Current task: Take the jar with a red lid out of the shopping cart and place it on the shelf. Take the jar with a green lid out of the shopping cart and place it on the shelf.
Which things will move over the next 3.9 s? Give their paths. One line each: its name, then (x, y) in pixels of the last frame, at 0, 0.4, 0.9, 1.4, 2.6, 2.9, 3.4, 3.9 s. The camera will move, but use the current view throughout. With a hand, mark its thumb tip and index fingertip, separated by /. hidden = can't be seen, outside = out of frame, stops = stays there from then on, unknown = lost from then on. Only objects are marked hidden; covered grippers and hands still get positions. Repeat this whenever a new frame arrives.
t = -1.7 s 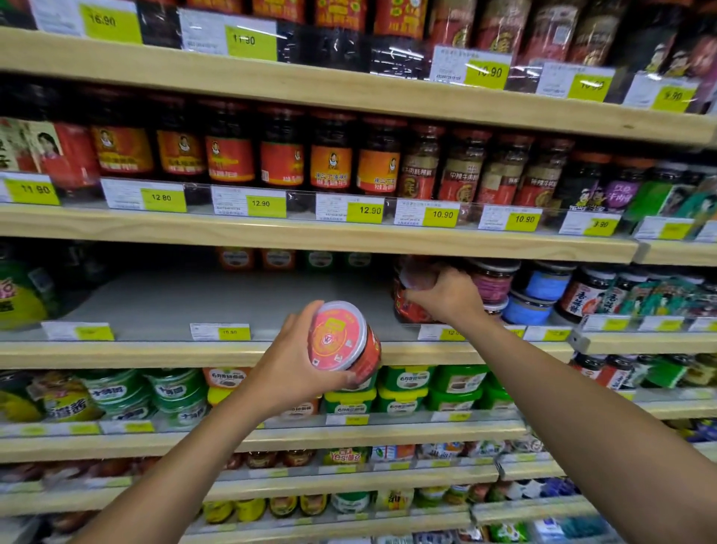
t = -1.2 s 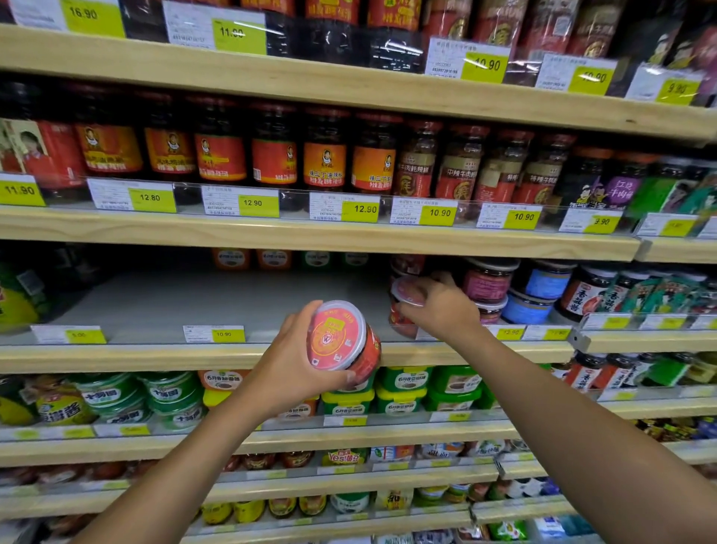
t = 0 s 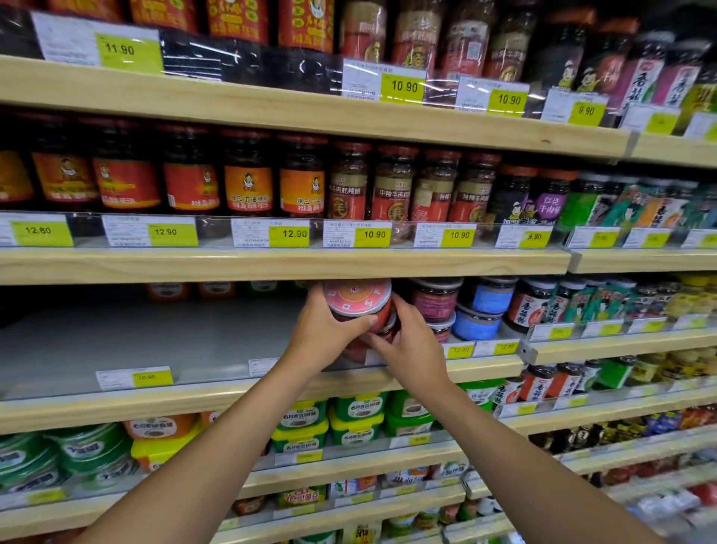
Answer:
red-lidded sauce jar: (360, 303) (368, 301) (370, 301) (375, 300) (379, 300) (382, 299) (382, 299) hidden
left hand: (375, 319)/(339, 275) (363, 310)/(349, 281) (359, 316)/(342, 292) (360, 315)/(349, 289) (364, 332)/(352, 291) (373, 359)/(351, 304) (535, 532)/(530, 452) outside
right hand: (362, 331)/(384, 291) (368, 320)/(388, 290) (369, 318)/(386, 297) (378, 318)/(396, 302) (384, 325)/(405, 309) (399, 359)/(430, 325) (603, 532)/(635, 476) outside

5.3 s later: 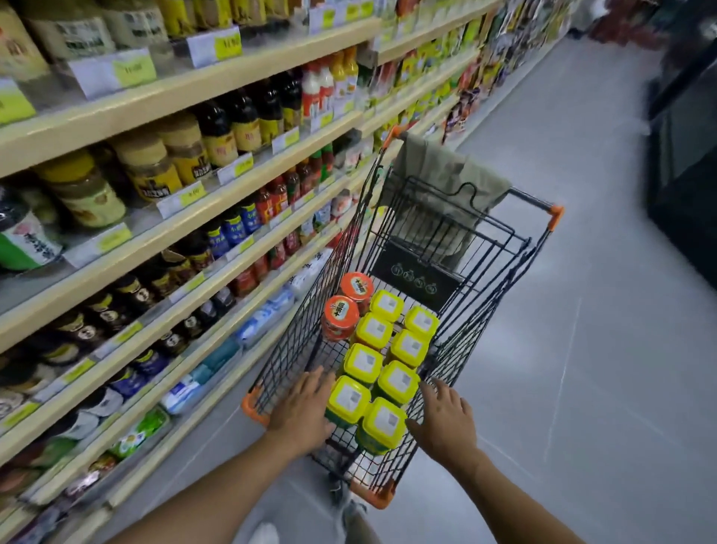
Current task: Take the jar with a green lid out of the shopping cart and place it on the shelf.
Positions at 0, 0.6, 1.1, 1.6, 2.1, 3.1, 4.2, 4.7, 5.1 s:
green tub with yellow lid: (347, 402) (347, 402) (352, 399) (350, 401) (344, 396) (261, 256) hidden hidden hidden
green tub with yellow lid: (398, 382) (398, 382) (394, 386) (393, 389) (396, 379) (360, 218) hidden hidden hidden
left hand: (336, 418)/(331, 365) (358, 412)/(331, 369) (359, 419)/(328, 373) (360, 421)/(330, 375) (354, 417)/(323, 370) (280, 279)/(233, 226) unknown
right hand: (404, 419)/(421, 381) (411, 392)/(400, 355) (415, 382)/(384, 351) (413, 384)/(388, 357) (411, 380)/(391, 346) (370, 230)/(355, 199) unknown

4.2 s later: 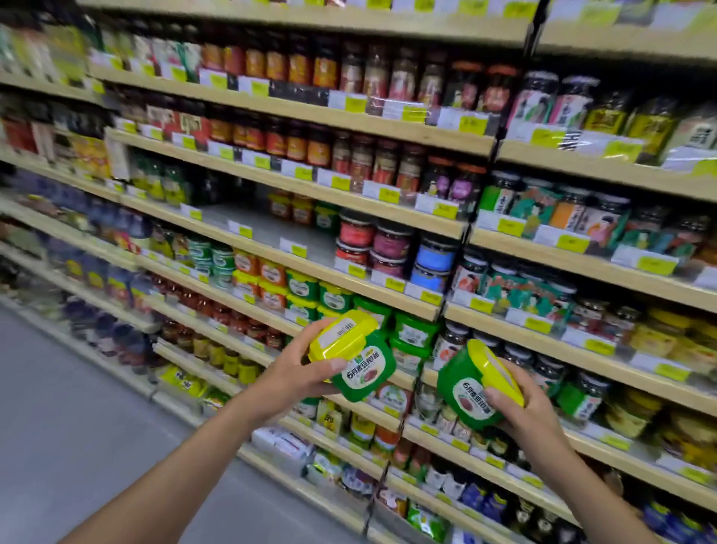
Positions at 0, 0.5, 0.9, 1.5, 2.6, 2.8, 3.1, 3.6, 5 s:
green tub with yellow lid: (354, 354) (254, 314) (257, 261) (256, 226) (229, 215) (228, 210) (239, 201) (261, 205) (291, 224)
green tub with yellow lid: (478, 385) (378, 320) (345, 269) (319, 244) (303, 223) (307, 229) (310, 233) (316, 230) (316, 230)
left hand: (350, 365)/(342, 324) (250, 320)/(244, 289) (253, 265)/(246, 248) (252, 226)/(252, 218) (222, 217)/(235, 204) (221, 214)/(234, 199) (234, 206)/(245, 188) (263, 211)/(264, 192) (288, 225)/(295, 215)
right hand: (484, 391)/(490, 358) (376, 320)/(387, 298) (344, 266)/(351, 256) (315, 241)/(328, 232) (290, 217)/(309, 214) (292, 223)/(313, 219) (300, 229)/(317, 223) (319, 233)/(316, 218) (304, 227)/(310, 218)

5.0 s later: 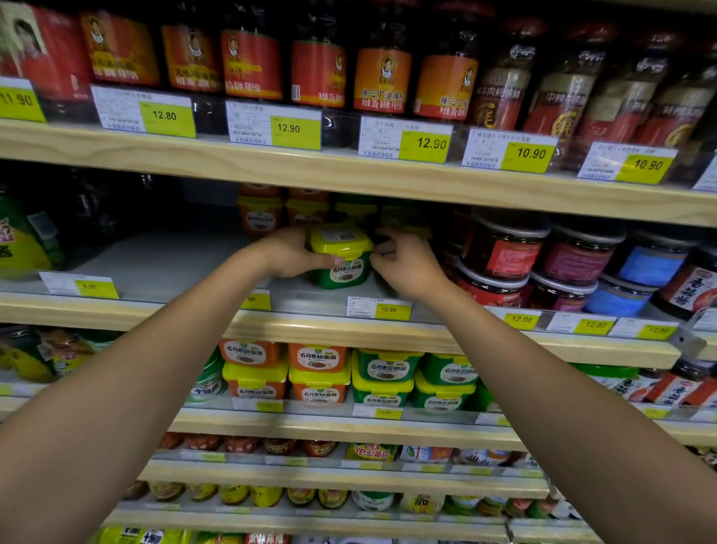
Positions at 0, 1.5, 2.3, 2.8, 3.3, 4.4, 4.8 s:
green tub with yellow lid: (339, 255) (354, 234) stops
green tub with yellow lid: (392, 256) (406, 233) (406, 243) stops
left hand: (349, 263)/(330, 233) (330, 259)/(340, 249) (344, 283)/(334, 236) (575, 417)/(570, 347) outside outside outside
right hand: (375, 258)/(372, 234) (372, 263)/(370, 267) (372, 275)/(391, 261) (627, 408)/(633, 354) outside outside outside

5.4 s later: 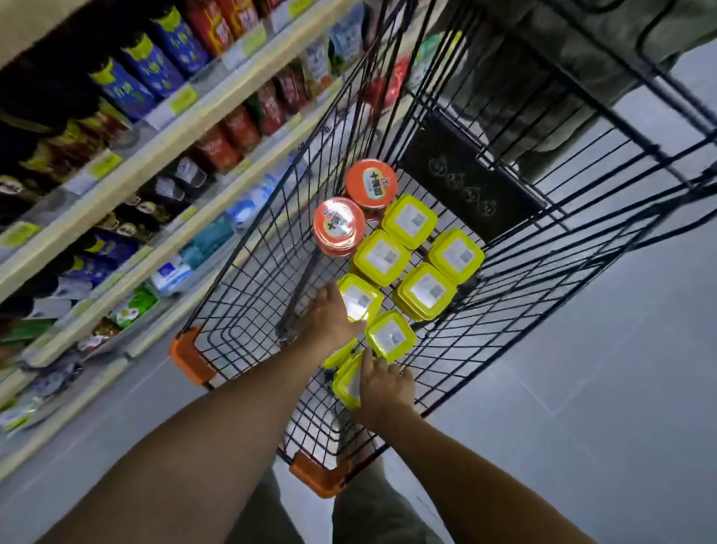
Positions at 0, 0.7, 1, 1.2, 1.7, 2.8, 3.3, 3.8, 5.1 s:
green tub with yellow lid: (357, 299) (355, 303) (325, 313) (303, 320) (176, 356) hidden hidden hidden hidden
green tub with yellow lid: (351, 381) (350, 379) (353, 376) (357, 369) (300, 368) hidden hidden hidden hidden
left hand: (365, 321)/(328, 278) (366, 331)/(334, 276) (336, 346)/(303, 281) (306, 362)/(275, 287) (151, 435)/(95, 308) unknown
right hand: (352, 407)/(371, 344) (350, 402)/(366, 336) (353, 404)/(373, 332) (344, 400)/(377, 326) (253, 428)/(324, 305) unknown

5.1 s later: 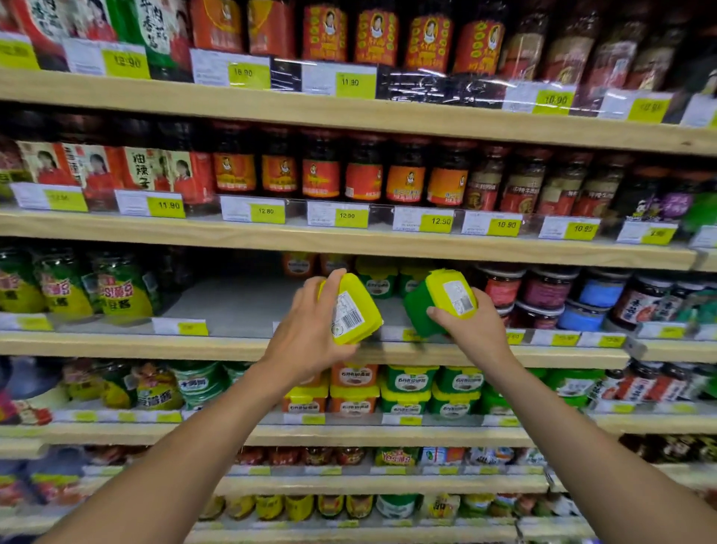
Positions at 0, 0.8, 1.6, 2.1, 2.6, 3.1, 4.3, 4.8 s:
green tub with yellow lid: (352, 310) (351, 288) (352, 281) (352, 293) (357, 297) (356, 296) (378, 256) (379, 255)
green tub with yellow lid: (440, 303) (421, 274) (417, 262) (412, 262) (415, 260) stops
left hand: (357, 346)/(341, 270) (360, 317)/(336, 254) (362, 301)/(348, 254) (355, 305)/(347, 267) (362, 310)/(349, 269) (356, 317)/(352, 284) (381, 258)/(363, 238) (382, 263)/(369, 244)
right hand: (428, 311)/(448, 302) (408, 271)/(442, 265) (398, 242)/(418, 234) (405, 251)/(418, 244) (425, 269)/(430, 258) (421, 269)/(431, 254) (382, 271)/(385, 256) (400, 266)/(425, 258)

